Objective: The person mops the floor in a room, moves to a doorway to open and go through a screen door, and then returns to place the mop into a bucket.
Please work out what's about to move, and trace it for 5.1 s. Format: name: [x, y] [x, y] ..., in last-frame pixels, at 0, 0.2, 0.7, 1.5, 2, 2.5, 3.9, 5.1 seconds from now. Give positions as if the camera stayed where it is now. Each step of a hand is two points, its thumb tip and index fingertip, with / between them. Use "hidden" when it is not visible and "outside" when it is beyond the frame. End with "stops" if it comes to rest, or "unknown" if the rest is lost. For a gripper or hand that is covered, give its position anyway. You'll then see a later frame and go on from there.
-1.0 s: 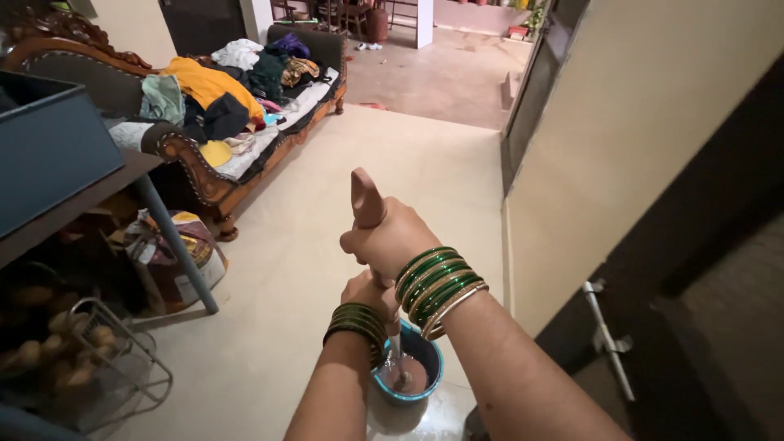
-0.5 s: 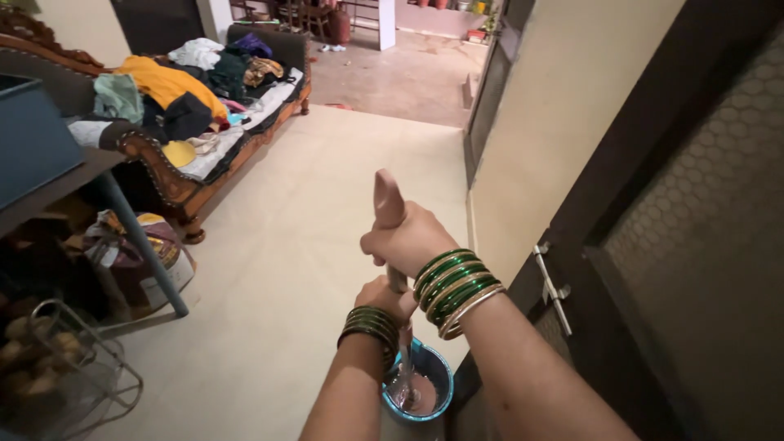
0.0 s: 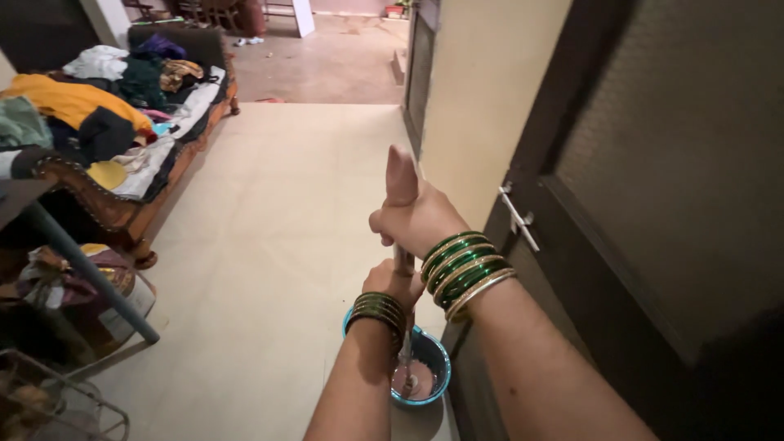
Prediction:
spin mop with pink grip: [403, 267] [416, 277] [426, 319] [435, 384] outside outside hidden hidden
blue mop bucket: [407, 361] [408, 381] outside outside outside outside hidden hidden
left hand: [433, 268]/[411, 256] [430, 290]/[417, 285] [449, 328]/[432, 310] [456, 391]/[444, 388] outside outside outside unknown
right hand: [377, 218]/[388, 227] [389, 229]/[398, 235] [400, 270]/[409, 280] [401, 331]/[417, 354] outside outside unknown

